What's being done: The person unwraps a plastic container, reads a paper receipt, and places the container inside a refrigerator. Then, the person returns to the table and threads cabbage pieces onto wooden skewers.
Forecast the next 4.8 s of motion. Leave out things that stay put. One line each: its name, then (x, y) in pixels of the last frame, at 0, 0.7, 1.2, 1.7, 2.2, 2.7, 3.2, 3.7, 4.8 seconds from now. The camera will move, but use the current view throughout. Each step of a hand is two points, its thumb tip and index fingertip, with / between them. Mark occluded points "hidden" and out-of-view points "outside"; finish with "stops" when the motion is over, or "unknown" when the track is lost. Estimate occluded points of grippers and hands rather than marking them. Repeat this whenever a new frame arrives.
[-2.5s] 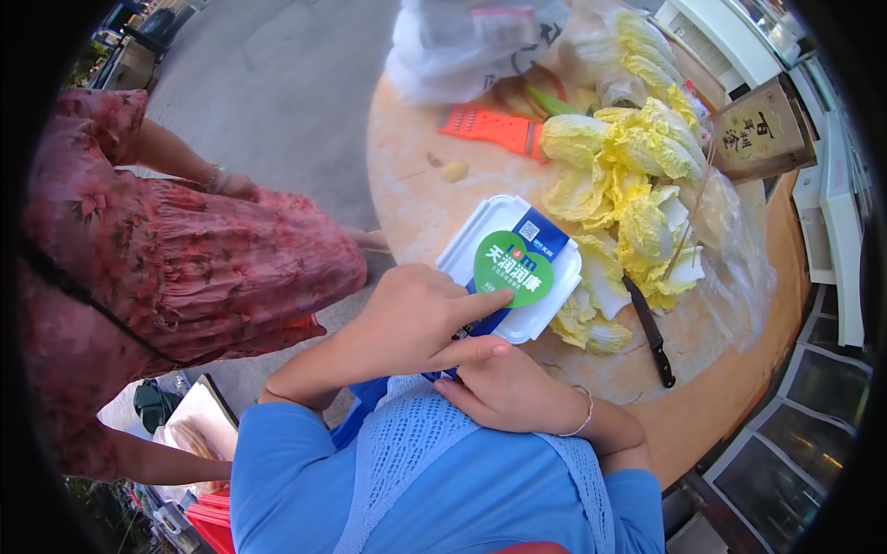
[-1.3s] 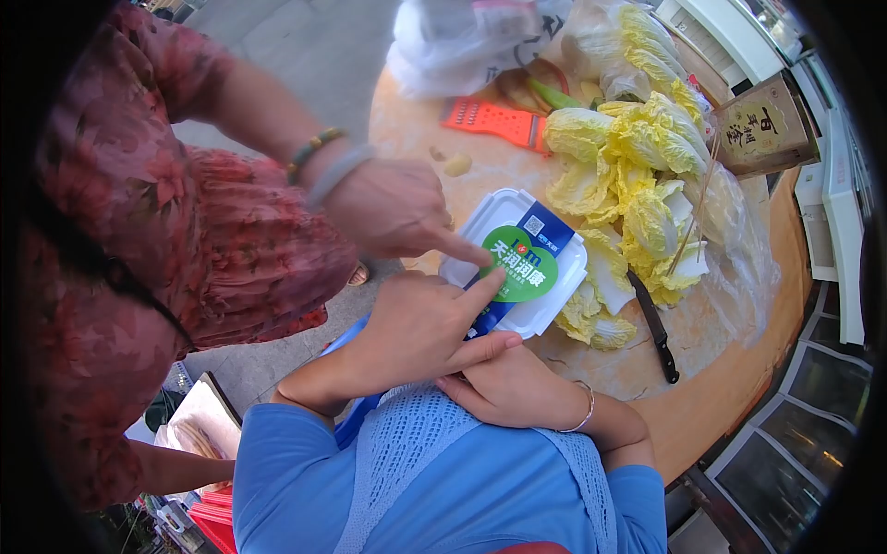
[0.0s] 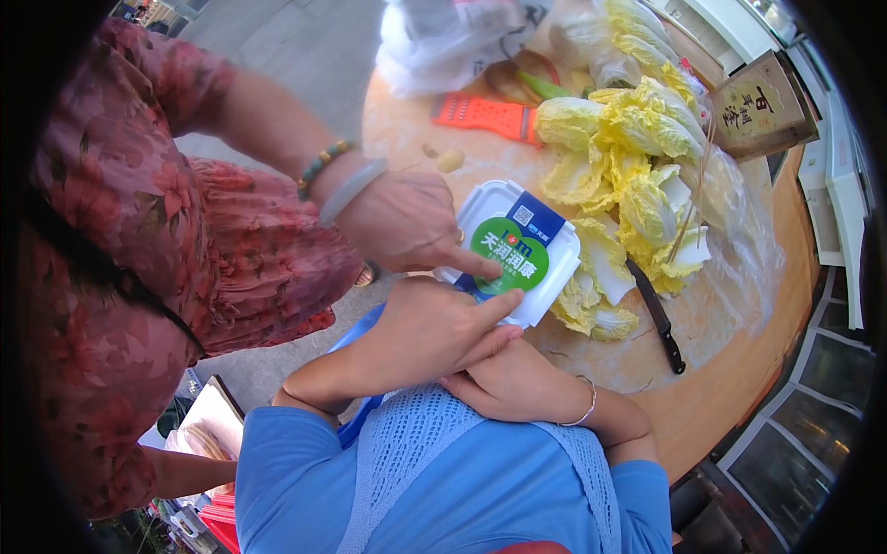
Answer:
white plastic lidded container: (510, 253) (510, 253) (507, 255) (508, 238) (503, 204) stops
blue and green label strip: (510, 255) (510, 253) (550, 251) (597, 153) (623, 166) (618, 222) (641, 197) (640, 264) (600, 292)
left hand: (504, 338)/(508, 300) (498, 335)/(493, 318) (464, 233)/(458, 194) (477, 210)/(481, 178) (480, 168)/(486, 129) (583, 222)/(593, 175) (574, 214)/(587, 178) (637, 285)/(668, 230) (609, 285)/(623, 273)
right hand: (444, 382)/(443, 361) (446, 375)/(447, 361) (541, 338)/(527, 323) (662, 117)/(651, 148) (701, 162)/(681, 187) (660, 281)/(629, 296) (722, 221)/(712, 248) (670, 340)/(644, 338) (593, 324)/(583, 335)

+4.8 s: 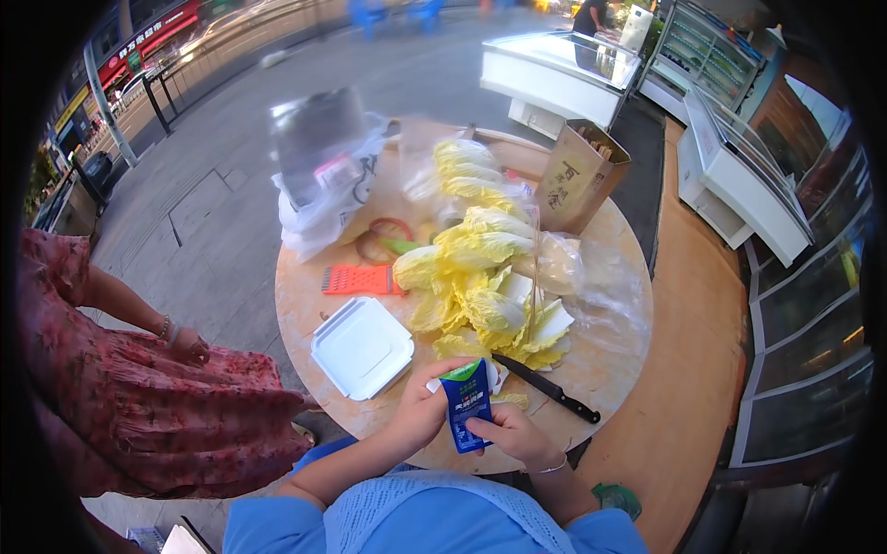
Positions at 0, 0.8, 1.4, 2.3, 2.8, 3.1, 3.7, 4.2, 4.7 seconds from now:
blue and green label strip: (466, 395) (499, 407) (469, 395) (375, 451) (369, 407) (373, 405) (387, 410) stops
left hand: (464, 380)/(477, 368) (436, 388)/(439, 351) (417, 436)/(421, 423) (322, 444)/(326, 431) (339, 370)/(324, 356) (329, 372)/(320, 355) (316, 362)/(311, 339) (336, 323)/(327, 331) (336, 328)/(328, 349)
right hand: (467, 423)/(465, 438) (512, 412)/(514, 399) (484, 395)/(492, 382) (406, 460)/(382, 455) (390, 433)/(369, 422) (397, 433)/(381, 416) (399, 403)/(391, 381) (377, 367)/(393, 380) (401, 344)/(401, 356)

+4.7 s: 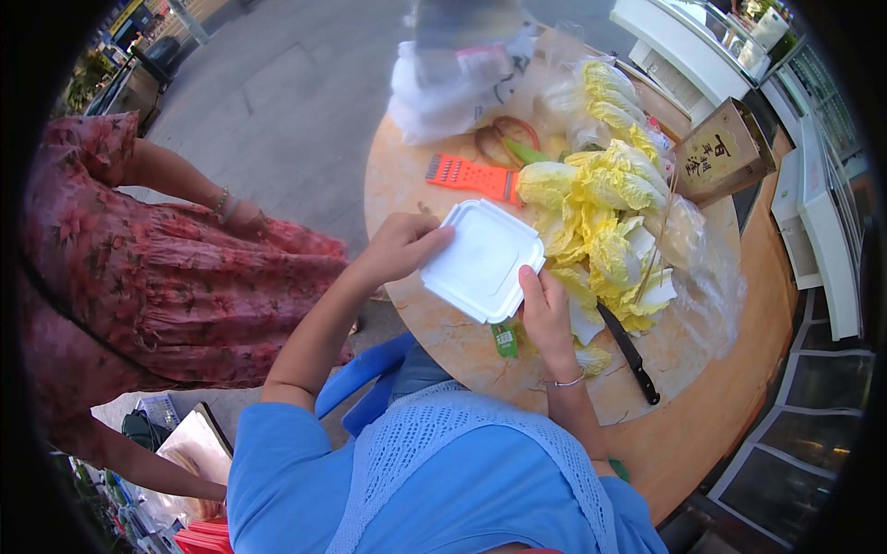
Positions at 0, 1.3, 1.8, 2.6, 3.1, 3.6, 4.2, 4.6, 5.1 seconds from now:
white plastic lidded container: (482, 260) (476, 251) (477, 257) (487, 262) (486, 266) (486, 249) (492, 237) (515, 218) (492, 219)
left hand: (452, 231)/(432, 252) (476, 294)/(448, 289) (427, 186)/(431, 189) (458, 224)/(436, 234) (453, 228)/(441, 251) (438, 204)/(445, 232) (414, 250)/(425, 287) (442, 256)/(453, 286) (438, 251)/(445, 278)
right hand: (525, 269)/(515, 280) (518, 227)/(515, 221) (558, 271)/(551, 269) (523, 273)/(519, 286) (530, 267)/(520, 294) (531, 254)/(519, 280) (535, 189)/(551, 204) (489, 182)/(505, 202) (493, 179)/(508, 213)

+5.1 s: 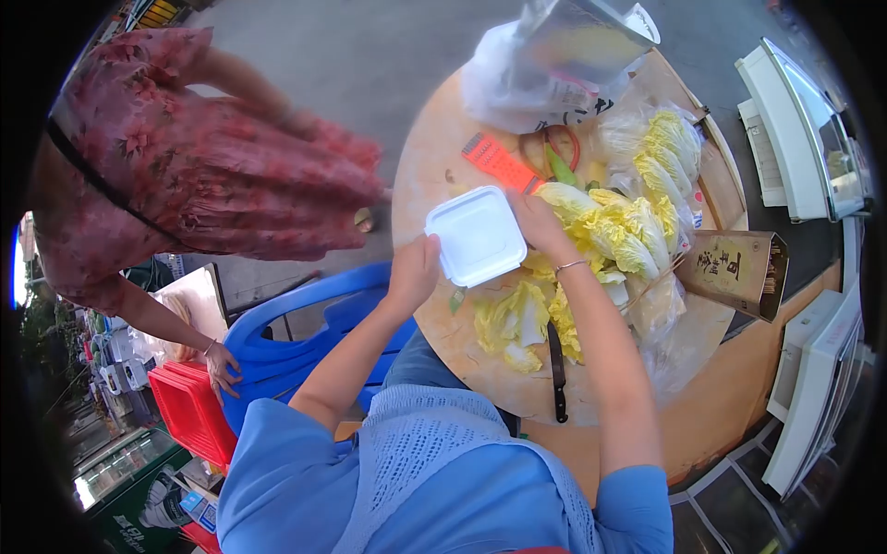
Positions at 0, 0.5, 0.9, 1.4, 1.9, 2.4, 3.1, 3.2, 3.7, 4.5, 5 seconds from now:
white plastic lidded container: (475, 237) (483, 234) (479, 235) (489, 266) (493, 255) (499, 249) (496, 265) stops
left hand: (433, 234)/(435, 251) (436, 242)/(447, 263) (483, 259)/(504, 288) (480, 272)/(474, 301) (476, 279)/(480, 295) (460, 266)/(477, 287) (414, 548)/(418, 540) outside/(432, 549) outside/(457, 553) outside outside
right hand: (508, 189)/(513, 217) (515, 185)/(514, 213) (512, 238)/(526, 211) (490, 227)/(510, 215) (492, 206)/(508, 207) (525, 201)/(536, 193) (462, 530)/(457, 524) outside/(437, 552) outside outside outside

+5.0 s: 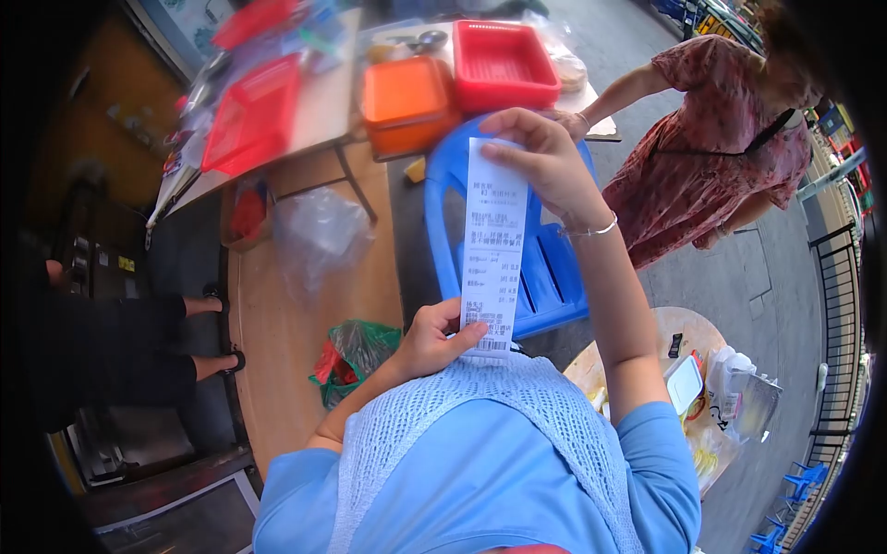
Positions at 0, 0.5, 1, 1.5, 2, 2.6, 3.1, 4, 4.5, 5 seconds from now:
long paper receipt: (493, 249) (490, 250) (496, 246) (499, 244) (496, 247) (492, 251) (487, 248) (422, 284) (442, 281) (450, 292)
left hand: (482, 328)/(492, 312) (481, 331)/(491, 315) (488, 327)/(497, 312) (489, 324)/(499, 307) (489, 325)/(499, 310) (486, 332)/(494, 314) (485, 328)/(494, 311) (409, 301)/(406, 290) (436, 300)/(433, 294) (454, 317)/(455, 299)
right hand: (484, 151)/(483, 133) (482, 152)/(477, 135) (490, 146)/(484, 133) (490, 149)/(487, 135) (488, 151)/(485, 139) (483, 156)/(479, 143) (466, 159)/(464, 155) (465, 285)/(431, 308) (460, 299)/(450, 295) (466, 297)/(465, 289)

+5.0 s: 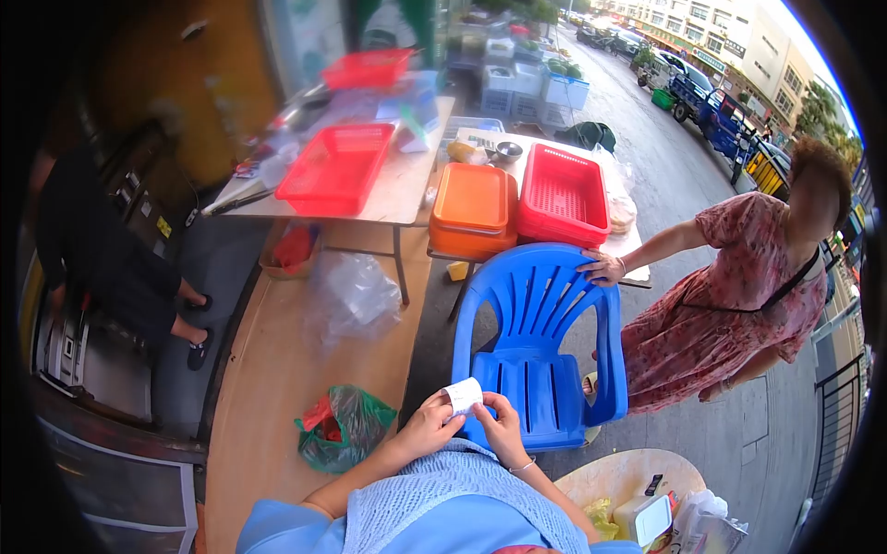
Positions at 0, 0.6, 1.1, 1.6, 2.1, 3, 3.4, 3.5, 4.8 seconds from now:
long paper receipt: (463, 396) (468, 396) (456, 393) (429, 353) (460, 329) (501, 389) (497, 356) (492, 353) (617, 260)
left hand: (461, 419)/(466, 405) (461, 385)/(467, 396) (437, 370)/(455, 369) (389, 294)/(415, 284) (424, 275)/(433, 275) (479, 391)/(488, 384) (443, 335)/(447, 335) (437, 320)/(440, 318) (495, 335)/(504, 336)
right hand: (476, 405)/(477, 398) (469, 401)/(470, 407) (457, 414)/(457, 417) (451, 415)/(452, 416) (508, 387)/(501, 390) (551, 370)/(549, 378) (563, 376)/(559, 377) (557, 380)/(553, 382) (544, 346)/(531, 347)

